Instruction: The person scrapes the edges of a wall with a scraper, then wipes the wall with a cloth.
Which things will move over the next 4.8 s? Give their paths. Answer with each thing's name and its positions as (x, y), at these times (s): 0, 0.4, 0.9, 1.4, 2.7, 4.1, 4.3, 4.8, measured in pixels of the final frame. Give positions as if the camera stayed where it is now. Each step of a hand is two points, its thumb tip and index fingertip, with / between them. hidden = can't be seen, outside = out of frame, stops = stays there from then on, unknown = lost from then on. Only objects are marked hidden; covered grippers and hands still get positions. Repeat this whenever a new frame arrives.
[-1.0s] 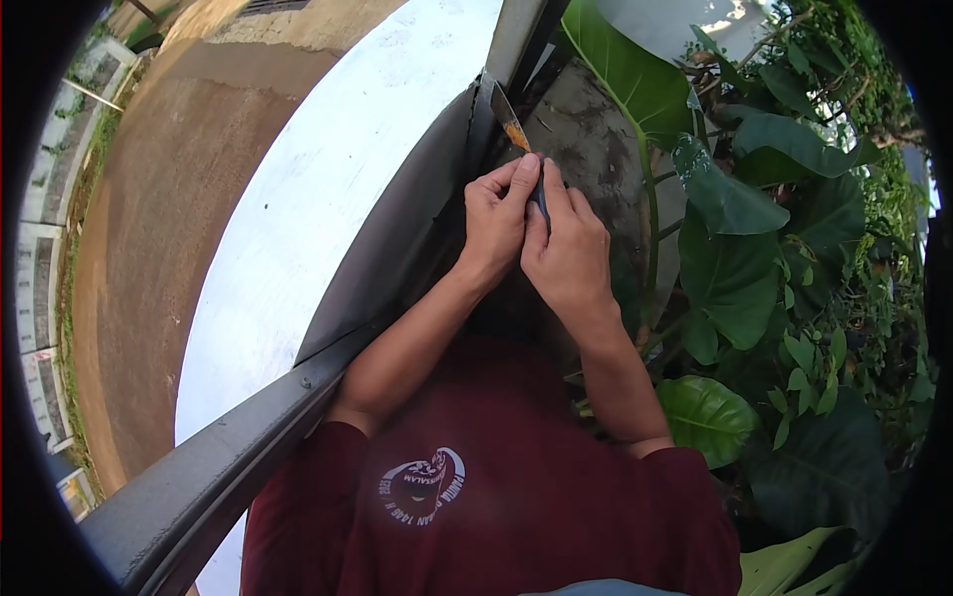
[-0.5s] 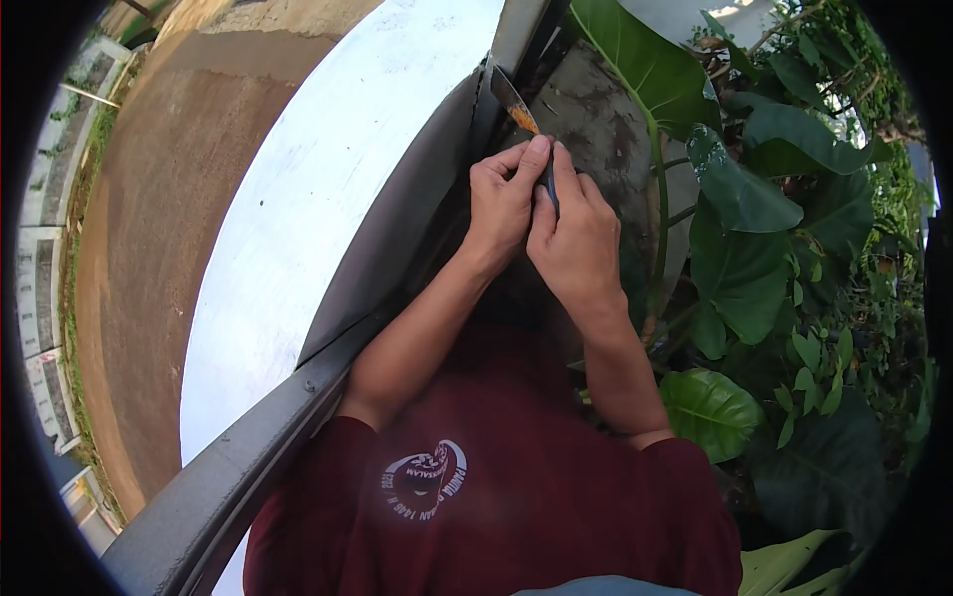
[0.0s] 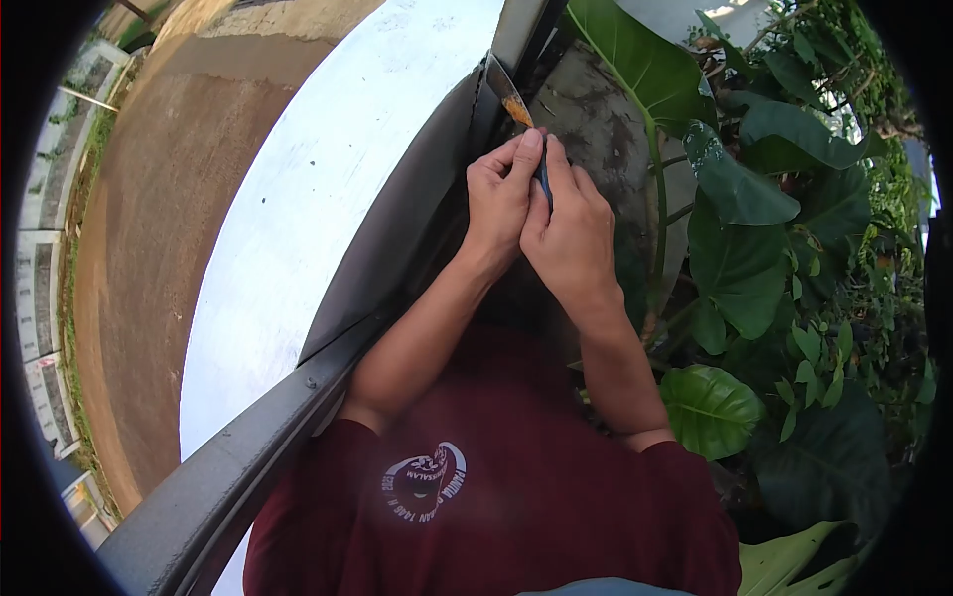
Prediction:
metal scraper with blue-black handle: (527, 125) (530, 137) (588, 179) (581, 200) (555, 157) (572, 220) (570, 227) (556, 237)
dark cloth: hidden hidden (535, 203) (488, 103) (466, 156) (487, 172) stops
left hand: (534, 136)/(556, 146) (538, 145)/(557, 156) (528, 189)/(534, 177) (529, 141)/(500, 102) (522, 180)/(474, 141) (490, 178)/(459, 174) (496, 181)/(466, 178) (495, 183)/(469, 177)
right hand: (542, 198)/(556, 148) (543, 197)/(555, 148) (581, 225)/(605, 192) (579, 244)/(596, 213) (566, 192)/(570, 160) (574, 249)/(580, 229) (574, 255)/(581, 234) (564, 263)/(568, 242)

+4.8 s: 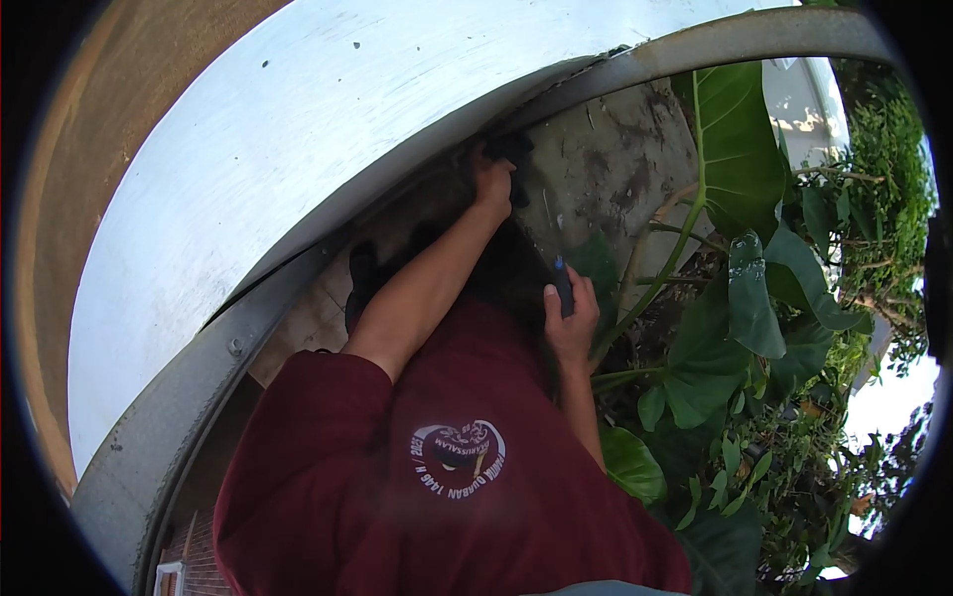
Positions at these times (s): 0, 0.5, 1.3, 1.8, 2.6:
metal scraper with blue-black handle: (557, 256) (555, 256) (527, 262) (512, 211) (486, 190)
dark cloth: (509, 153) (514, 164) (490, 165) (476, 193) (471, 213)
left hand: (510, 164)/(485, 144) (501, 151)/(490, 136) (455, 161)/(458, 155) (443, 197)/(454, 186) (471, 185)/(472, 195)
right hand: (553, 286)/(565, 267) (552, 285)/(560, 266) (533, 292)/(538, 272) (515, 235)/(523, 212) (487, 206)/(491, 194)

